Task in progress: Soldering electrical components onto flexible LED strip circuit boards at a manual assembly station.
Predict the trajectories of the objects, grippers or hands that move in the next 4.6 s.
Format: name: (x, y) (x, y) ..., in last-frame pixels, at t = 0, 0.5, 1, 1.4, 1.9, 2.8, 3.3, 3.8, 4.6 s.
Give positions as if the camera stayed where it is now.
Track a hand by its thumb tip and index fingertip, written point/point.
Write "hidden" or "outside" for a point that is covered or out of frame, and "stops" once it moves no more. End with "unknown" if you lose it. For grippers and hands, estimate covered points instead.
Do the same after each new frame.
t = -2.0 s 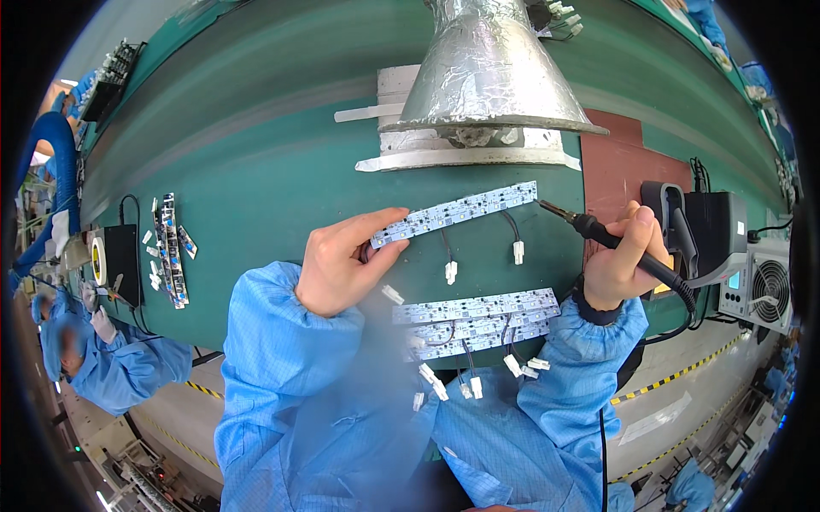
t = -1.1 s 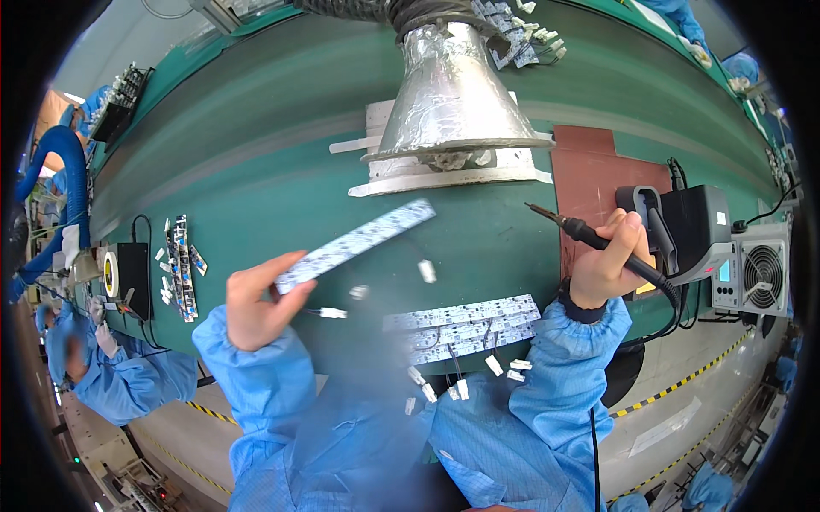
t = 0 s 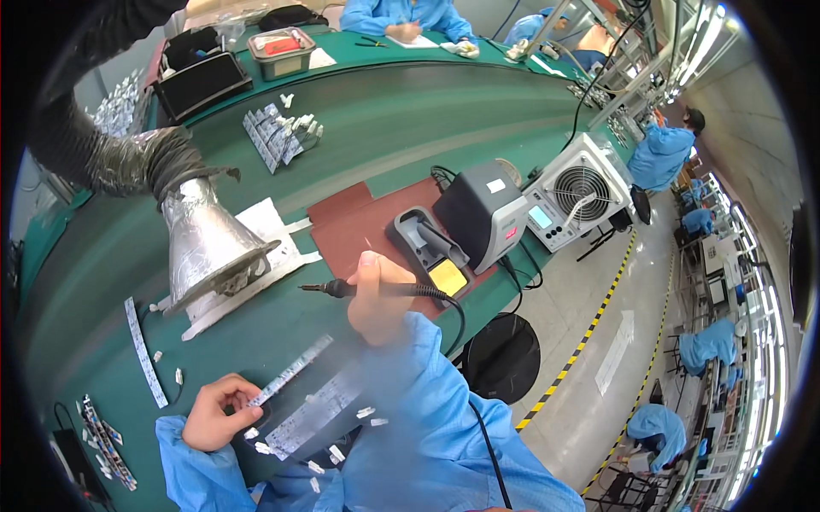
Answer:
black soldering iron: (352, 289) (333, 304) (296, 355) (286, 372) (286, 371) (324, 332) (318, 328) (314, 328) (346, 294)
LED strip board with white connectors: (291, 371) (262, 353) (260, 338) (259, 339) (259, 339) (259, 340) (258, 340) (257, 339) (250, 342)
left hand: (260, 412)/(260, 395) (241, 386)/(238, 361) (253, 374)/(246, 344) (251, 375)/(244, 345) (253, 375)/(246, 345) (252, 375)/(246, 345) (251, 376)/(247, 345) (250, 376)/(246, 345) (243, 381)/(236, 352)
right hand: (368, 255)/(356, 273) (344, 274)/(342, 299) (308, 335)/(321, 347) (287, 356)/(311, 365) (288, 355)/(311, 364) (339, 305)/(346, 326) (323, 299)/(336, 320) (320, 299)/(335, 318) (361, 255)/(356, 284)

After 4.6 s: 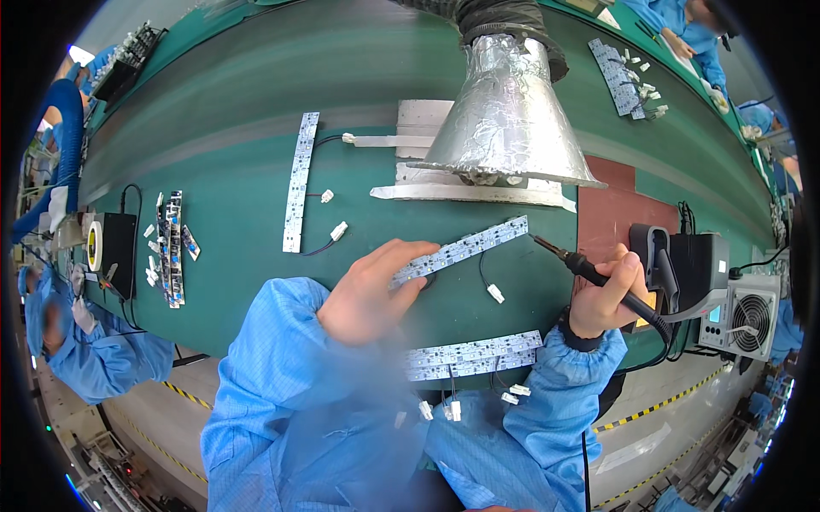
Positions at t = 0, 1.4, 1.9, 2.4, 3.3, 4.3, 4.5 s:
black soldering iron: (591, 273) (610, 268) (604, 263) (605, 266) (599, 264) stops
LED strip board with white connectors: (461, 250) (462, 251) (451, 235) (349, 229) (271, 162) (285, 172) (285, 183)
left hand: (420, 283)/(433, 248) (419, 281)/(435, 250) (415, 264)/(427, 231) (310, 276)/(302, 226) (262, 202)/(260, 191) (275, 208)/(270, 196) (315, 252)/(312, 232)
right hand: (634, 253)/(602, 269) (654, 255)/(626, 274) (649, 248)/(621, 266) (649, 250)/(620, 267) (642, 246)/(616, 262) stops

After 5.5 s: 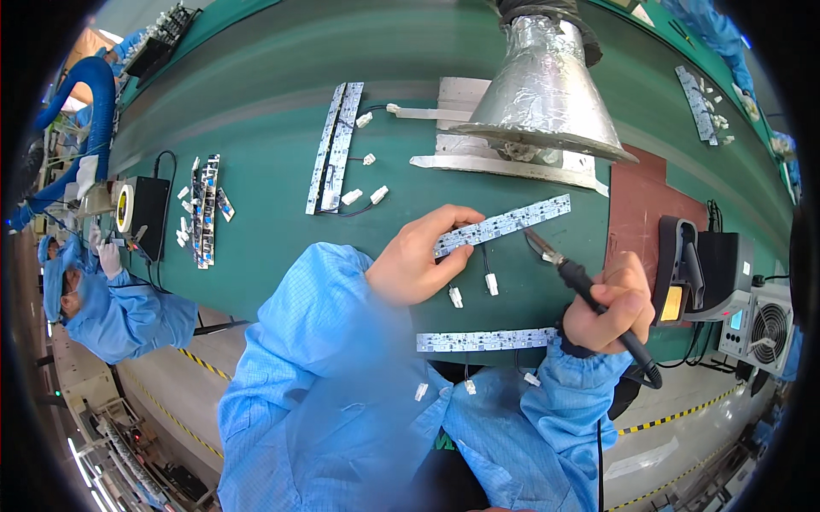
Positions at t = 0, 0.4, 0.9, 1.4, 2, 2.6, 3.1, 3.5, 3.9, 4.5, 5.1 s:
black soldering iron: (584, 284) (543, 289) (538, 286) (538, 285) (587, 266) (585, 263) (613, 259) (608, 251) (605, 250) (604, 251) (638, 253)
LED strip board with white connectors: (504, 224) (504, 222) (504, 222) (503, 222) (504, 221) (503, 221) (492, 221) (481, 221) (481, 222) (481, 223) (473, 234)
left hand: (465, 251)/(477, 219) (467, 251)/(480, 221) (466, 247)/(482, 220) (467, 248)/(481, 220) (464, 248)/(477, 221) (465, 249)/(476, 220) (452, 252)/(462, 220) (440, 250)/(450, 220) unknown
right hand: (632, 289)/(604, 296) (580, 285)/(565, 300) (567, 279)/(558, 295) (567, 277)/(557, 292) (630, 252)/(603, 271) (626, 246)/(600, 265) (659, 249)/(630, 265) (655, 237)/(624, 253) (649, 234)/(620, 251) (643, 233)/(624, 223) (684, 245)/(656, 260)

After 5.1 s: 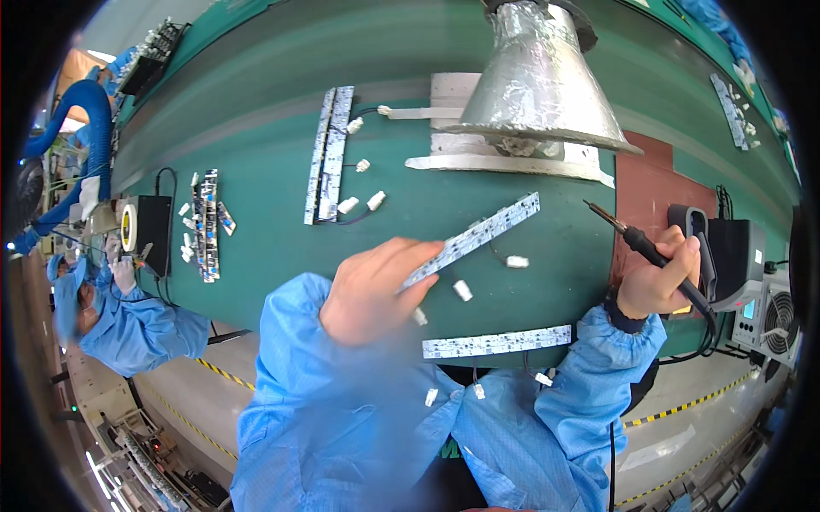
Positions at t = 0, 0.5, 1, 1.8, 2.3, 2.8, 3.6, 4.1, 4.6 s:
black soldering iron: (646, 247) (640, 247) (636, 247) (611, 272) (534, 295) (532, 295) (582, 269) (577, 267) (577, 265)
LED strip board with white connectors: (471, 238) (304, 150) stops
LED strip board with white connectors: (497, 343) (497, 343) (497, 343) (501, 229) (498, 225) stops
left hand: (425, 278)/(434, 245) (298, 200)/(290, 175) (309, 229)/(297, 204) (464, 257)/(471, 222) (461, 257)/(468, 221) stops
right hand: (694, 237)/(665, 253) (686, 233)/(655, 251) (685, 229)/(651, 244) (661, 274)/(629, 283) (568, 296)/(557, 303) (561, 290)/(554, 303) (627, 260)/(603, 279) (623, 255)/(600, 275) (618, 253)/(598, 271)

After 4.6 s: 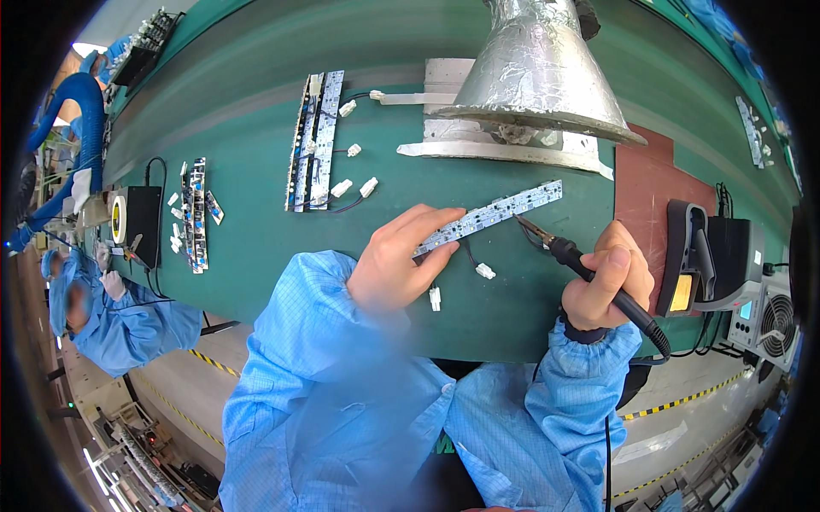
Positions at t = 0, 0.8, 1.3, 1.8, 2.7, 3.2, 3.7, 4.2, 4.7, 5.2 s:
black soldering iron: (575, 259) (616, 240) (614, 238) (617, 239) (630, 237) (629, 237) (627, 238) (626, 239) (637, 238) (630, 237)
LED strip board with white connectors: (325, 140) (325, 140) (325, 140) (325, 140) (325, 140) (325, 140) (325, 140) outside outside outside
LED strip board with white connectors: (307, 141) (307, 141) (307, 141) (307, 141) (307, 141) (307, 141) (307, 141) outside outside outside
LED strip board with white connectors: (296, 142) (296, 142) (296, 142) (296, 142) (296, 142) (296, 142) (296, 142) outside outside outside
LED strip board with white connectors: (489, 214) (481, 214) (481, 215) (482, 215) (283, 137) (290, 143) (292, 134) (340, 7) (336, 21) (348, 11)
left hand: (450, 248)/(460, 212) (438, 247)/(447, 212) (438, 247)/(446, 213) (437, 247)/(445, 212) (274, 180)/(265, 163) (267, 204)/(264, 173) (330, 215)/(314, 155) (380, 41)/(364, 15) (356, 89)/(340, 52) (348, 48)/(343, 36)
right hand: (619, 247)/(597, 265) (663, 221)/(632, 238) (659, 220)/(629, 221) (665, 222)/(634, 226) (676, 223)/(646, 234) (673, 218)/(643, 235) (671, 217)/(641, 237) (667, 221)/(639, 237) (675, 220)/(651, 237) (673, 217)/(640, 231)

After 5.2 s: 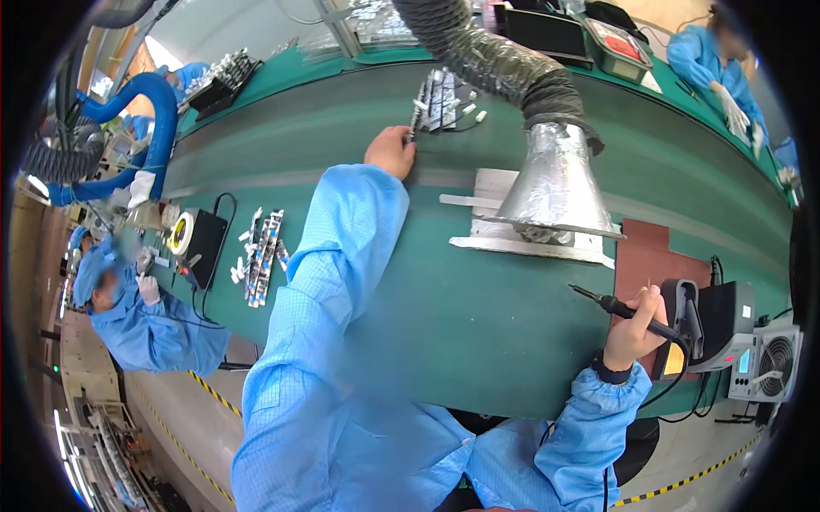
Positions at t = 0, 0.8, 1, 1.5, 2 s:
LED strip board with white connectors: (260, 256) (260, 256) (260, 256) (261, 246) (222, 236)
left hand: (412, 144)/(408, 132) (352, 222)/(343, 186) (289, 275)/(264, 253) (269, 272)/(250, 257) (214, 255)/(216, 250)

